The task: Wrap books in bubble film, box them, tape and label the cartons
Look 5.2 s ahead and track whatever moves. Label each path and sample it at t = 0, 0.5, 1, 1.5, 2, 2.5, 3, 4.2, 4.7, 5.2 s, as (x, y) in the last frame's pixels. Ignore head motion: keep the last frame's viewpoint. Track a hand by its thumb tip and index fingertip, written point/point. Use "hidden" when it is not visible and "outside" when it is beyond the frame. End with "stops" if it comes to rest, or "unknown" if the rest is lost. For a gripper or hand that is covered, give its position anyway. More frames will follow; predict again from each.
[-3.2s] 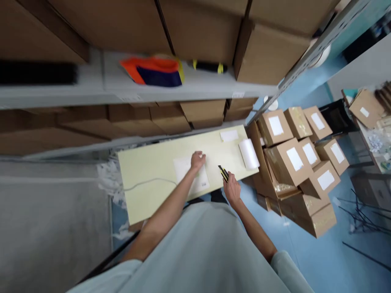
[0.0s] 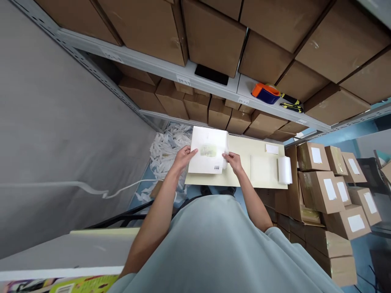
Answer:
brown cardboard carton: hidden hidden hidden outside outside hidden hidden outside (256, 157) (257, 161)
left hand: (198, 150)/(194, 150) (197, 146)/(196, 142) unknown
right hand: (222, 154)/(223, 155) (218, 145)/(218, 150) (218, 147)/(216, 149) (221, 159)/(218, 156) outside/(180, 291) outside outside outside/(224, 254) (295, 165)/(293, 159) (276, 173)/(274, 168)

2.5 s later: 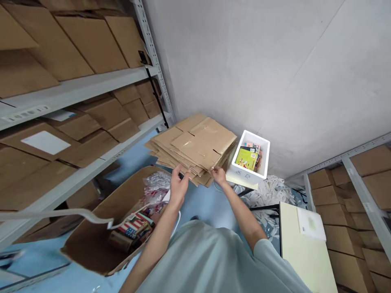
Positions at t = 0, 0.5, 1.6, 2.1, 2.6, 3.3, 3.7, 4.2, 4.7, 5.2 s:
brown cardboard carton: (203, 142) (196, 140) (294, 159) (376, 284) outside outside outside outside outside outside
left hand: (189, 170)/(183, 165) (181, 167)/(178, 163) (267, 169)/(262, 165) (339, 239)/(336, 232) (346, 264)/(338, 257) (347, 254)/(340, 251) (338, 254)/(337, 250) (337, 263)/(338, 262) (344, 274)/(344, 255) (346, 275)/(343, 266)
right hand: (209, 168)/(211, 171) (203, 156)/(207, 162) (321, 229)/(318, 228) outside outside outside outside outside outside outside

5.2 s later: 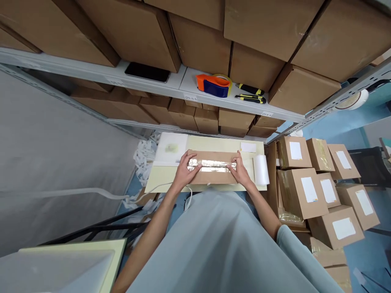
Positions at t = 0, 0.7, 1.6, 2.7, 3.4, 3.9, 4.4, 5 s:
orange and blue tape dispenser: (214, 85) (214, 85) hidden (222, 169) (223, 167) (223, 165) (221, 167) (219, 170)
left hand: (200, 163)/(196, 155) (181, 152)/(182, 148) (172, 109)/(176, 104) (199, 166)/(203, 163) (159, 169)/(160, 169) (156, 168)/(156, 170) (171, 164)/(171, 165) (187, 160)/(187, 154)

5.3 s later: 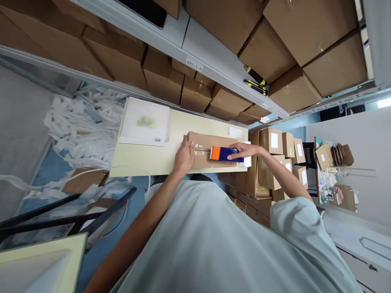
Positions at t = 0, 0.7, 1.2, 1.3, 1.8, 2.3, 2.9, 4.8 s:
brown cardboard carton: (211, 152) (205, 151) (203, 152) (202, 152) (211, 151) (211, 151) (212, 151) (205, 143)
orange and blue tape dispenser: (226, 154) (262, 154) (243, 156) (245, 154) (244, 116) (213, 51) (217, 53) (217, 53)
left hand: (193, 142)/(187, 135) (191, 142)/(186, 140) (191, 142)/(184, 138) (190, 143)/(181, 137) (238, 130)/(241, 119) (228, 96)/(232, 79) (196, 147)/(185, 139) (190, 148)/(183, 145)
right hand: (227, 160)/(232, 157) (264, 157)/(264, 155) (243, 160)/(246, 158) (242, 159)/(243, 157) (247, 124)/(246, 119) (220, 62)/(218, 54) (234, 149)/(238, 145) (223, 152)/(223, 150)

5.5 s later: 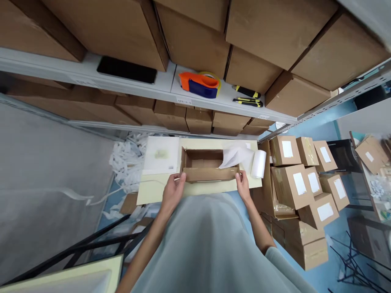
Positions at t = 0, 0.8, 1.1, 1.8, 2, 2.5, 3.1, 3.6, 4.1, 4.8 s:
book wrapped in bubble film: (161, 155) (161, 155) (161, 155) (161, 155) (161, 155) (159, 155) (155, 155) (165, 145) (220, 164) (211, 171)
brown cardboard carton: (210, 164) (210, 169) (211, 171) (206, 171) (206, 167) (210, 168) (210, 168) (220, 167) (208, 170) (208, 169)
left hand: (184, 173)/(182, 177) (211, 182)/(213, 183) (212, 189)/(212, 188) (199, 193)/(185, 176) (175, 178)/(167, 170) (176, 156)/(168, 153) (169, 155)/(164, 151) (156, 158)/(154, 148) (205, 166)/(213, 161) (208, 177)/(213, 174)
right hand: (236, 173)/(236, 173) (258, 152)/(256, 152) (268, 155)/(270, 154) (227, 158)/(228, 149) (225, 162)/(228, 153) (223, 187)/(229, 178) (230, 187)/(230, 181) (224, 168)/(222, 157) (232, 175)/(227, 172) (235, 176)/(231, 172)

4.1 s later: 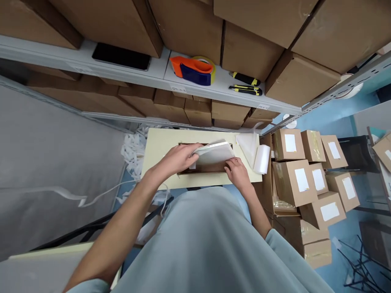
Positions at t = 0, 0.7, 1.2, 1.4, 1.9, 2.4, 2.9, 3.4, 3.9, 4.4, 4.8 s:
book wrapped in bubble film: (213, 155) (207, 162) (203, 161) (203, 161) (203, 161) hidden hidden hidden hidden hidden hidden
brown cardboard carton: (205, 161) (205, 160) (202, 163) (203, 162) (201, 159) (201, 159) (198, 157) (195, 158) (193, 160) stops
orange and blue tape dispenser: (193, 70) (193, 70) (193, 70) (193, 70) (193, 70) (193, 70) (193, 70) (193, 70) (184, 66) (189, 86) (180, 134)
left hand: (195, 155)/(204, 151) (204, 168)/(209, 165) (186, 178)/(181, 159) (192, 181)/(184, 162) (189, 173)/(179, 157) (185, 160)/(182, 153) (183, 153)/(183, 153) (181, 147)/(182, 146) (167, 71)/(172, 66) (161, 128)/(165, 123) (160, 160)/(167, 154)
right hand: (226, 167)/(222, 164) (230, 168)/(227, 164) (223, 155)/(220, 149) (218, 149)/(217, 140) (219, 145)/(219, 144) (219, 157)/(221, 154) (218, 154)/(217, 154) (213, 149)/(213, 149) (182, 74)/(186, 66) (181, 100)/(181, 89) (162, 152)/(170, 139)

